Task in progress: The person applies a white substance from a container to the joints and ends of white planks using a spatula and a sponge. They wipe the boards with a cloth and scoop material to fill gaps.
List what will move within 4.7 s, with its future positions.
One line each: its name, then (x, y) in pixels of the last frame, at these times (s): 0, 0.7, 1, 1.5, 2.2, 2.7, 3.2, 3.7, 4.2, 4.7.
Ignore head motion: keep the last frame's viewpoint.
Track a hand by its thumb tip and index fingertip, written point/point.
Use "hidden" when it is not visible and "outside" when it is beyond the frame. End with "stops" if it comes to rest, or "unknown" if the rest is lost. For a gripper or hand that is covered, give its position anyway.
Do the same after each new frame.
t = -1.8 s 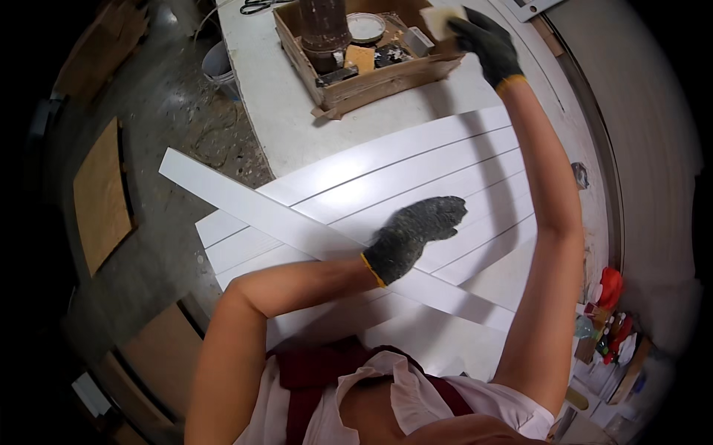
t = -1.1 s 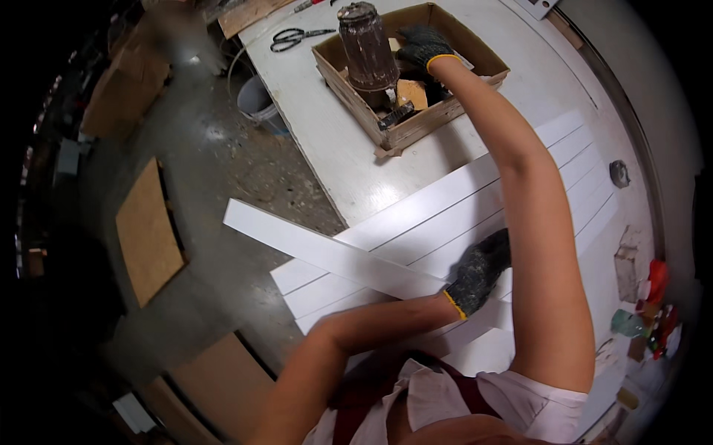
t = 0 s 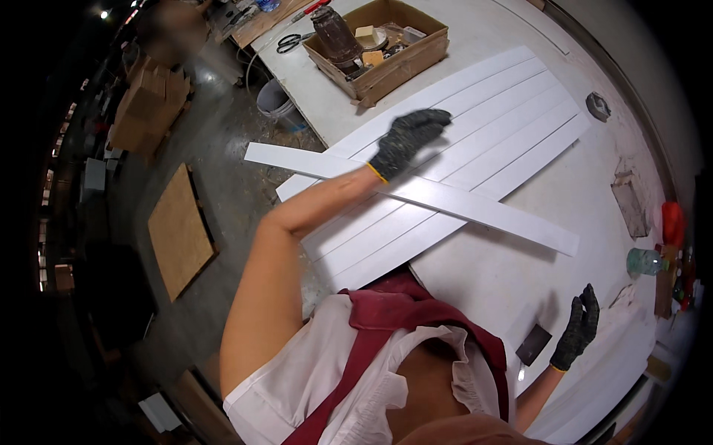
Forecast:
orange-yellow block with white putty: (373, 59) (373, 59) (377, 59) (383, 59) (421, 52) (488, 79) (492, 111) (533, 122) (547, 141) (469, 96)
narrow metal blade spatula: (359, 73) (357, 60) (356, 53) (355, 44) (369, 51) (429, 58) (478, 88) (517, 119) (508, 126) (427, 101)
left hand: (442, 140)/(452, 133) (363, 77)/(362, 71) (366, 73)/(362, 64) (346, 54)/(341, 46) (370, 63)/(384, 54) (439, 93)/(448, 76) (464, 128)/(474, 114) (507, 129)/(516, 126) (483, 118)/(488, 128) (400, 104)/(417, 117)
right hand: (577, 302)/(589, 288) (402, 47)/(404, 35) (385, 64)/(378, 61) (381, 49)/(393, 50) (458, 49)/(443, 50) (473, 97)/(468, 81) (475, 139)/(468, 116) (528, 158)/(538, 125) (556, 169)/(538, 141) (490, 121)/(474, 101)

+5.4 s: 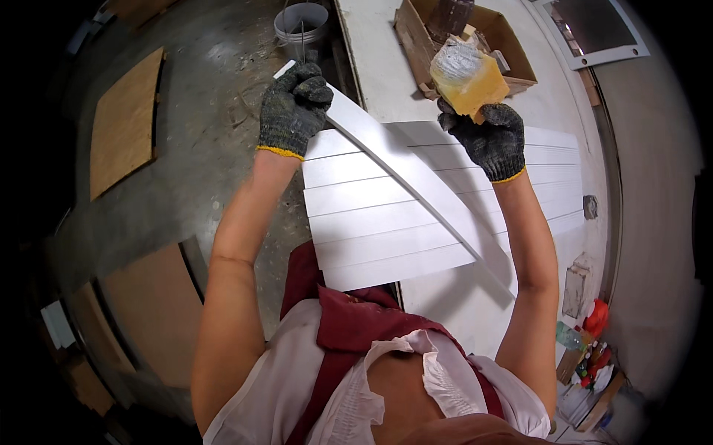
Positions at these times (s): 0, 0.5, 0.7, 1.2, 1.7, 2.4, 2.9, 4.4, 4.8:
orange-yellow block with white putty: (468, 78) (567, 198) (603, 237) (602, 210) (596, 204) (595, 205) (595, 206) stops
narrow metal blade spatula: (303, 47) (475, 118) (485, 155) hidden hidden hidden hidden hidden hidden
long white plank: (407, 169) (407, 169) (407, 169) (448, 241) (444, 247) stops
left hand: (303, 67)/(310, 57) (456, 124)/(465, 129) (475, 152)/(478, 155) (447, 152)/(448, 151) stops
right hand: (490, 106)/(462, 86) (575, 214)/(568, 209) (604, 245)/(602, 243) (602, 209)/(608, 215) (597, 204)/(606, 207) (596, 203)/(604, 208) (595, 204)/(603, 209) (594, 205)/(603, 209) (600, 210)/(601, 213)

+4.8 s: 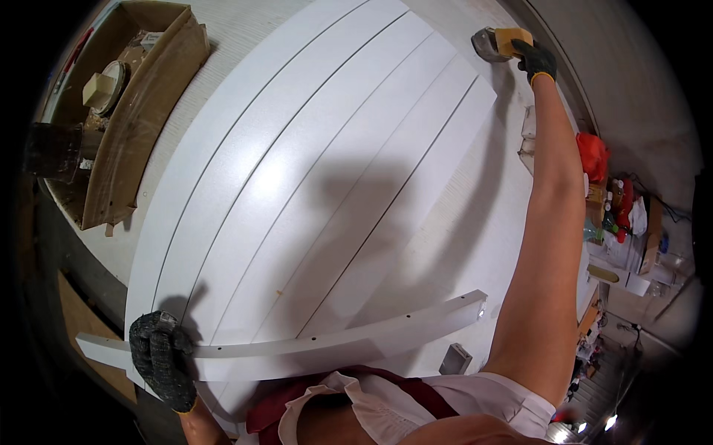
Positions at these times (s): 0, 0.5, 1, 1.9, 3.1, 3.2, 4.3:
orange-yellow block with white putty: (511, 42) (525, 49) (514, 54) (96, 129) (106, 151) stops
narrow metal blade spatula: hidden hidden (192, 313) (131, 381) (122, 382) (121, 383) (88, 351)
long white plank: (287, 357) (287, 357) (263, 354) (215, 319) (209, 311) (209, 311) (215, 312)
left hand: (158, 331)/(162, 319) (161, 332)/(163, 321) (173, 326)/(174, 314) (175, 334)/(183, 315) (164, 327)/(175, 309) (164, 327)/(175, 310) (129, 322)/(128, 287)
right hand: (513, 40)/(518, 42) (533, 54)/(527, 57) (535, 58)/(536, 59) (114, 114)/(97, 83) (119, 140)/(106, 119) (118, 141)/(106, 119) (118, 244)/(114, 220)

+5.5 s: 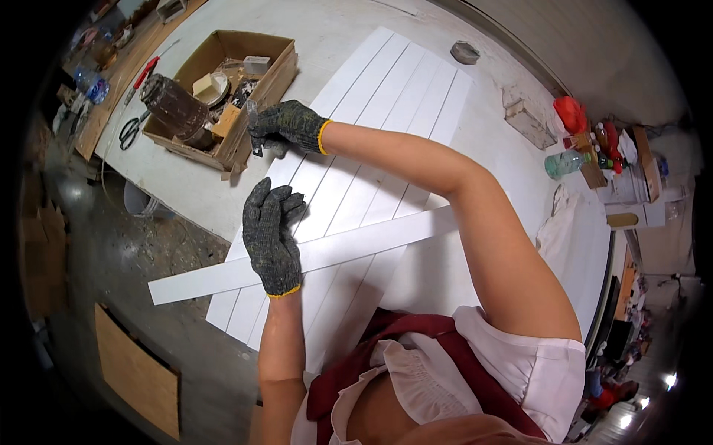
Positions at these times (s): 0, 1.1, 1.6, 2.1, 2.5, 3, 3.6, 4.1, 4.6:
narrow metal blade spatula: (255, 131) (217, 122) (230, 122) (215, 132) hidden hidden hidden hidden hidden
long white plank: (315, 255) (315, 255) (315, 255) (315, 255) (314, 236) (318, 221) (357, 210) (350, 217) (350, 217)
left hand: (270, 204)/(271, 184) (274, 199)/(277, 182) (273, 199)/(278, 180) (275, 198)/(275, 179) (273, 200)/(269, 179) (297, 212)/(292, 192) (353, 260)/(364, 215) (384, 243)/(394, 203) (390, 242)/(392, 205)
right hand: (254, 128)/(258, 138) (217, 112)/(230, 99) (233, 114)/(244, 95) (301, 145)/(298, 130) (418, 306)/(406, 297) (454, 312)/(455, 303) (548, 244)/(562, 237) (545, 225)/(556, 225) (566, 222)/(572, 212)

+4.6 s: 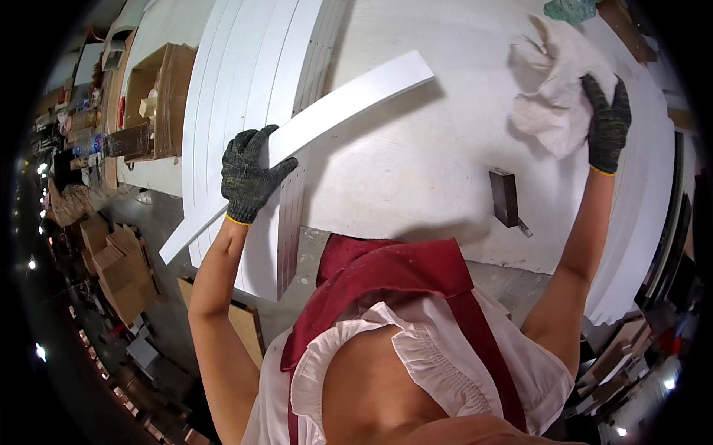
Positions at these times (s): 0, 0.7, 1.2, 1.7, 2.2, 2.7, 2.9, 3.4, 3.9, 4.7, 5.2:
long white plank: (281, 145) (274, 150) (278, 145) (276, 145) (275, 144) (274, 147) (261, 170) (249, 189) (250, 192) (252, 211) (238, 159)
off-white cloth: (560, 89) (428, 76) (476, 77) (393, 85) (515, 80) (529, 110) (520, 94) (425, 102) outside (370, 75) (494, 65)
left hand: (290, 163)/(271, 129) (293, 164)/(270, 133) (290, 163)/(269, 131) (290, 165)/(266, 134) (291, 163)/(266, 133) (290, 164)/(267, 133) (279, 183)/(255, 152) (259, 208)/(233, 184) (259, 206)/(237, 182) (268, 218)/(245, 193) (249, 179)/(222, 161)
right hand: (582, 89)/(588, 71) (421, 47)/(431, 29) (478, 47)/(491, 10) (363, 51)/(361, 40) (526, 58)/(528, 45) (522, 103)/(531, 80) (527, 80)/(534, 58) (396, 140)/(382, 127) unknown

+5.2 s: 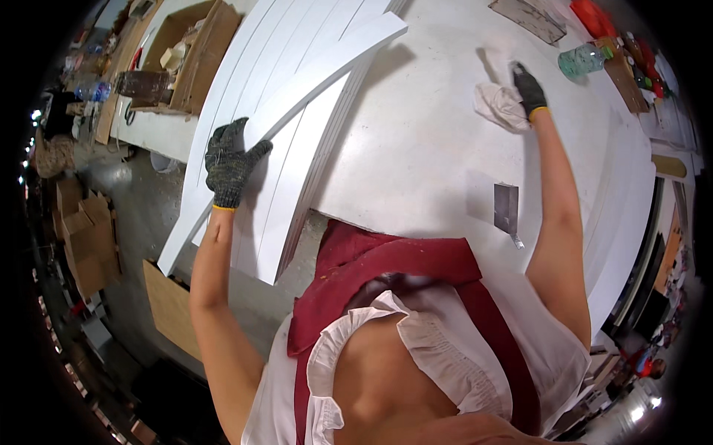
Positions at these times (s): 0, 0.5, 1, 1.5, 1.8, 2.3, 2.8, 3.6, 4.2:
long white plank: (263, 122) (251, 126) (255, 125) (255, 123) (268, 115) (271, 134) (269, 143) (277, 160) (289, 150)
off-white cloth: (501, 95) (400, 186) (441, 25) (375, 226) (425, 209) (408, 178) (404, 173) stops
dark rectangular scraper: (506, 208) (506, 208) (506, 208) (506, 208) (506, 208) (506, 208) (526, 169) stops
left hand: (264, 147)/(241, 123) (261, 147)/(237, 124) (264, 143)/(239, 122) (264, 139)/(237, 121) (256, 148)/(234, 127) (251, 173)/(237, 144) (255, 178)/(242, 148) (243, 177)/(231, 146) (442, 187)/(440, 157)
right hand: (502, 68)/(508, 58) (395, 150)/(379, 132) (437, 12)/outside (397, 226)/(381, 215) (429, 215)/(415, 191) (417, 191)/(422, 159) (530, 159)/(535, 140) outside (470, 186)/(472, 153)

